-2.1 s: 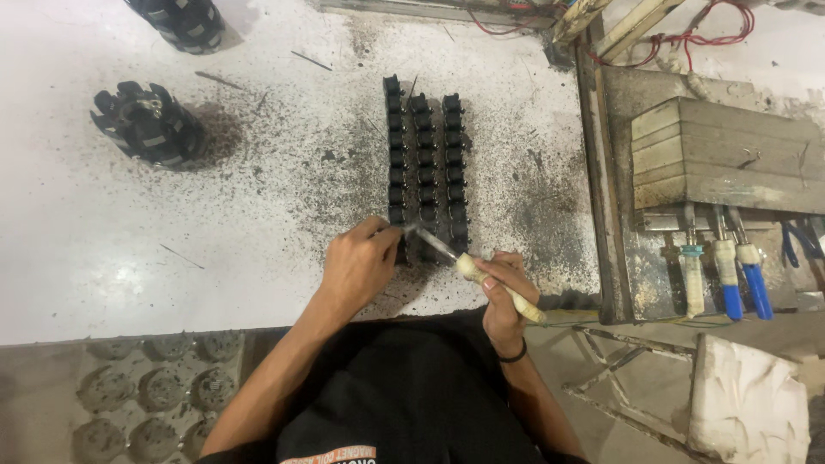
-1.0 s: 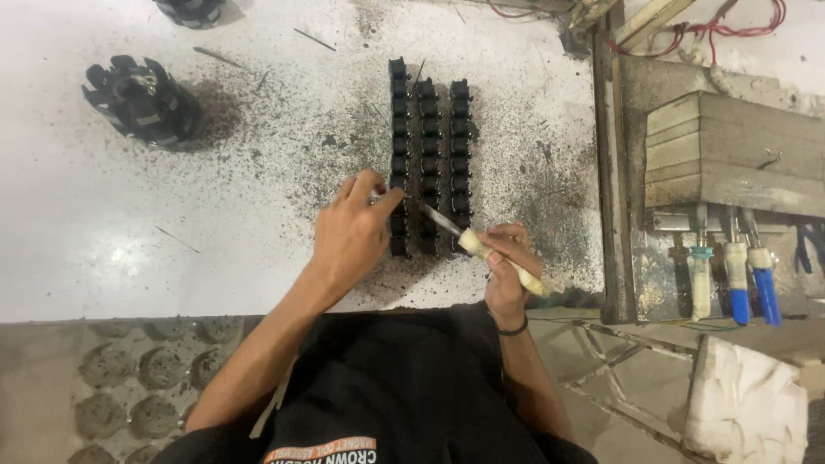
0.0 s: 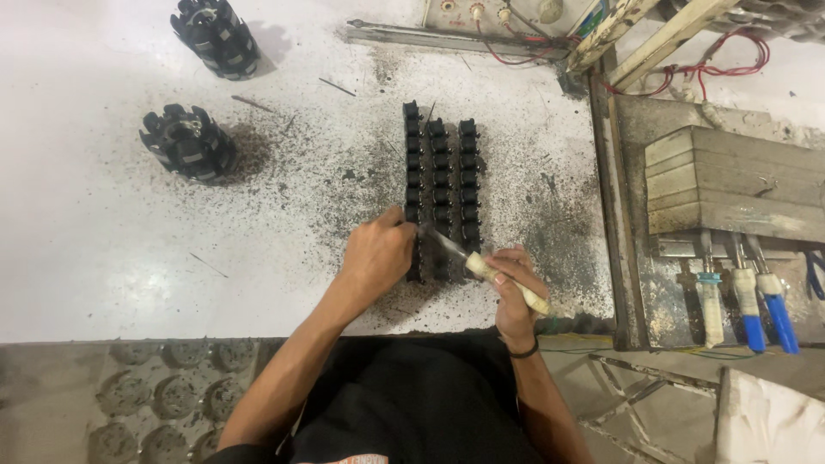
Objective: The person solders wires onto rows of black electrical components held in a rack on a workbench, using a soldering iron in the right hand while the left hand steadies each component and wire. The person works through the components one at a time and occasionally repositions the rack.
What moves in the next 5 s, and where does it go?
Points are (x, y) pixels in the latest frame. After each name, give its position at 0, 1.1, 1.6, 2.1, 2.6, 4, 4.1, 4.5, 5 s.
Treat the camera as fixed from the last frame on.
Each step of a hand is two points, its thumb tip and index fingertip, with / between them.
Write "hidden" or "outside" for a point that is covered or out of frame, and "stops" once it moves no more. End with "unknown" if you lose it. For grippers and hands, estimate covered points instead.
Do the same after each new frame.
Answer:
soldering iron with cream handle: (486, 271) (503, 262) (485, 254) (485, 254) (486, 254) (492, 233) (489, 236) stops
thin solder wire: (418, 228) (419, 225) (416, 208) (421, 209) (422, 209) (439, 146) (419, 180) (418, 195) (421, 196)
left hand: (404, 238)/(411, 235) (401, 227)/(409, 226) (396, 207)/(413, 200) (408, 212)/(422, 214) (409, 219)/(412, 219) (414, 168)/(418, 161) (396, 171)/(419, 165) (402, 199)/(408, 196) (407, 199)/(414, 197)
right hand: (495, 282)/(487, 262) (513, 269)/(506, 257) (497, 257)/(488, 243) (498, 257)/(485, 243) (496, 260)/(488, 244) (502, 239)/(494, 224) (501, 241)/(491, 227) (495, 242)/(485, 226) (495, 241)/(483, 229)

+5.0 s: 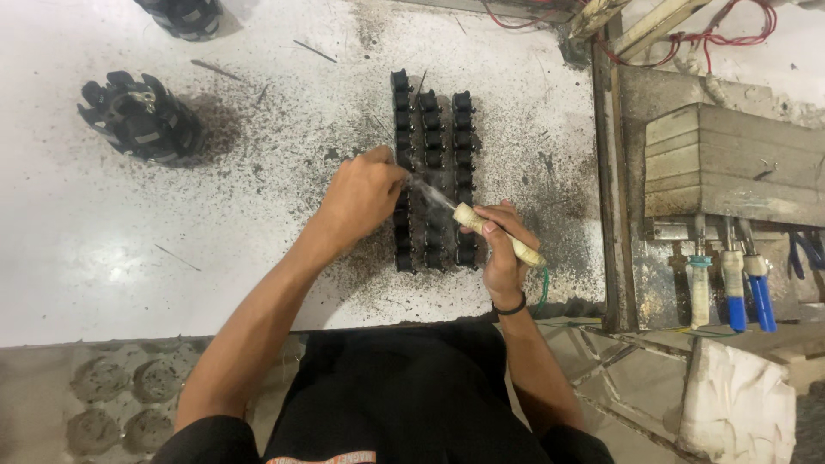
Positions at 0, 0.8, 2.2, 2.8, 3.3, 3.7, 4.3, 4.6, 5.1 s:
soldering iron with cream handle: (477, 222) (477, 218) (475, 199) (480, 198) (476, 198) (495, 169) (474, 177) stops
thin solder wire: (410, 177) (413, 171) (414, 152) (412, 153) (413, 149) (295, 303) (296, 302) (296, 312) (302, 301)
left hand: (395, 179)/(403, 177) (397, 176)/(403, 175) (395, 157)/(405, 158) (399, 156)/(409, 152) (402, 154)/(408, 152) (420, 104)/(430, 107) (397, 136)/(403, 133) (397, 139)/(400, 140) (393, 140)/(403, 141)
right hand: (488, 225)/(476, 212) (492, 225)/(481, 208) (488, 202)/(477, 188) (490, 202)/(481, 186) (485, 205)/(475, 189) (509, 173)/(500, 162) (489, 181)/(478, 166) stops

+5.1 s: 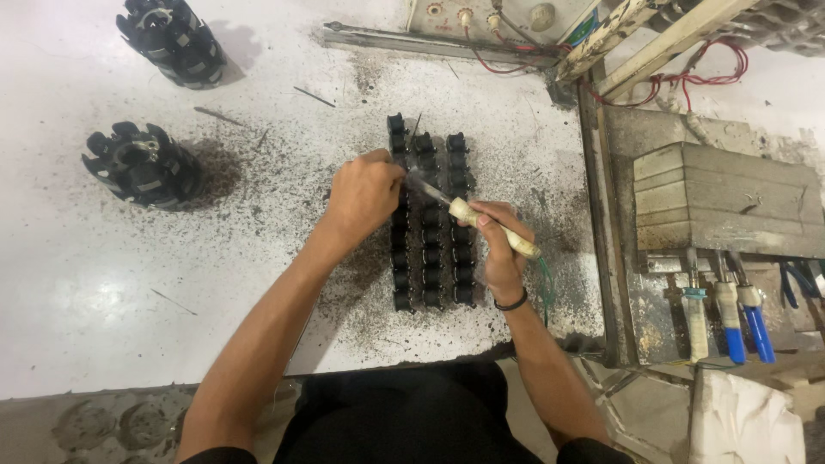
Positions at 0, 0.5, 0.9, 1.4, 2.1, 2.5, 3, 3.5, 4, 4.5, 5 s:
soldering iron with cream handle: (470, 214) (471, 214) (480, 192) (472, 194) (472, 196) (472, 194) (490, 183) (470, 176) (475, 172) (472, 172) (466, 173)
thin solder wire: (299, 339) (303, 338) (305, 330) (304, 333) (307, 337) (312, 330) (315, 335) (303, 329) (310, 331) (311, 331) (303, 333)
left hand: (390, 177)/(399, 177) (393, 178)/(396, 177) (405, 118)/(412, 113) (391, 163)/(399, 157) (390, 165)/(395, 164) (394, 165)/(401, 162) (398, 153)/(399, 156) (386, 141)/(399, 136) (391, 141)/(398, 141) (398, 141)/(394, 146) (390, 137)/(397, 136)
right hand: (486, 216)/(475, 202) (483, 221)/(471, 208) (496, 196)/(485, 185) (485, 199)/(473, 186) (485, 196)/(473, 184) (486, 197)/(475, 183) (503, 181)/(491, 171) (483, 182)/(473, 168) (487, 172)/(475, 160) (486, 171)/(475, 159) (477, 174)/(466, 161)

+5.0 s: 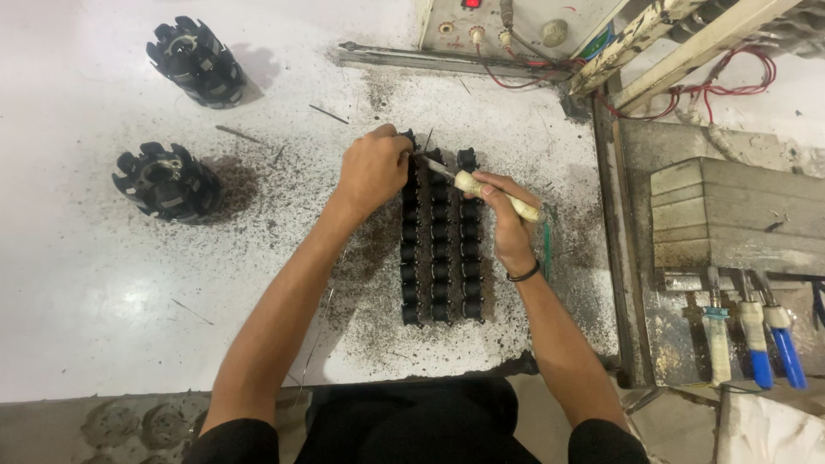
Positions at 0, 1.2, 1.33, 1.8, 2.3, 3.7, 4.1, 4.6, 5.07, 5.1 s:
soldering iron with cream handle: (477, 187) (475, 163) (478, 164) (507, 143) (490, 163) (501, 183) (499, 185) (507, 183) (494, 186) (494, 186)
thin solder wire: (313, 343) (309, 339) (314, 339) (354, 311) hidden (306, 362) (312, 359) (319, 347) (312, 350) (311, 351)
left hand: (402, 152)/(409, 150) (403, 133)/(411, 129) (410, 131)/(413, 133) (430, 120)/(427, 118) (410, 131)/(409, 137) (418, 158)/(423, 155) (421, 153)/(422, 159) (422, 157)/(428, 158) (423, 152)/(424, 153) (424, 152)/(424, 152)
right hand: (488, 188)/(477, 175) (486, 165)/(473, 153) (491, 163)/(479, 152) (517, 140)/(504, 136) (503, 163)/(492, 153) (511, 185)/(500, 174) (511, 184)/(498, 175) (516, 185)/(506, 175) (503, 187)/(492, 176) (502, 187)/(491, 176)

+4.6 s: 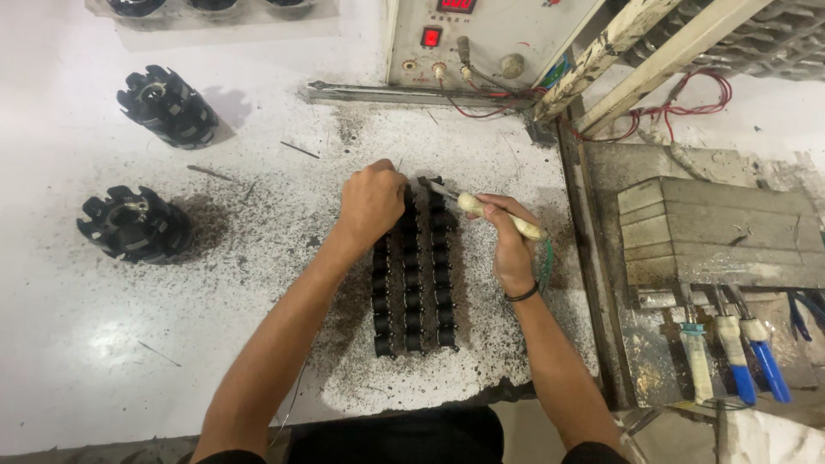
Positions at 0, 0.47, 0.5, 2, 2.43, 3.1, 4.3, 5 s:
soldering iron with cream handle: (481, 208) (469, 211) (469, 210) (477, 227) (472, 228) (478, 252) (482, 251) (483, 274)
thin solder wire: (299, 382) (291, 385) (290, 387) (289, 389) (288, 381) (295, 396) (299, 398) (415, 233)
left hand: (397, 185)/(403, 186) (398, 181)/(399, 181) (399, 180)/(399, 180) (396, 203)/(402, 198) (397, 196)/(399, 192) (401, 219)/(407, 215) (402, 218)/(408, 214) (402, 237)/(409, 235)
right hand: (490, 209)/(479, 199) (477, 212)/(466, 200) (476, 211)/(465, 200) (487, 230)/(477, 220) (484, 229)/(476, 218) (488, 254)/(479, 242) (492, 255)/(482, 243) (497, 280)/(490, 266)

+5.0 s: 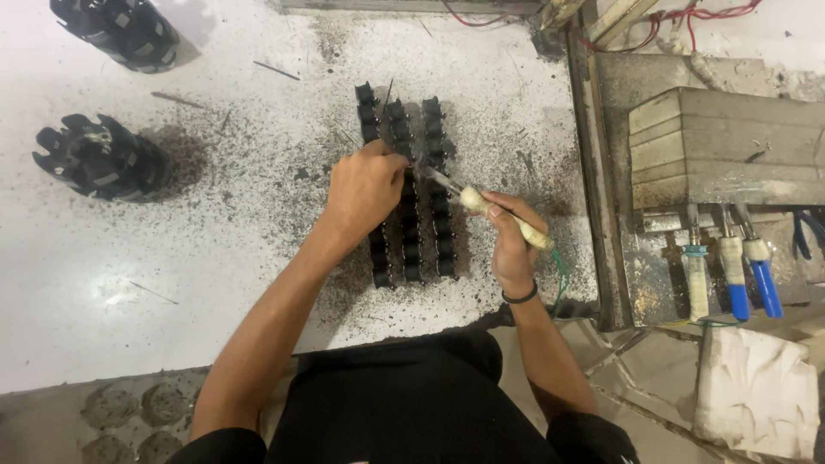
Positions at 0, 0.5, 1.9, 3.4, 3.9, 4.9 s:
soldering iron with cream handle: (483, 205) (488, 204) (487, 229) (488, 228) (490, 253) (489, 252)
thin solder wire: (411, 164) (416, 166) (414, 186) (421, 178) (416, 206) (421, 204)
left hand: (398, 169)/(404, 167) (408, 172)/(410, 173) (398, 193)/(406, 187) (406, 190)/(408, 185) (398, 216)/(406, 208) (408, 215)/(411, 211)
right hand: (498, 210)/(490, 197) (505, 205)/(493, 196) (502, 238)/(495, 221) (503, 238)/(495, 222) (507, 263)/(499, 249) (507, 261)/(496, 245)

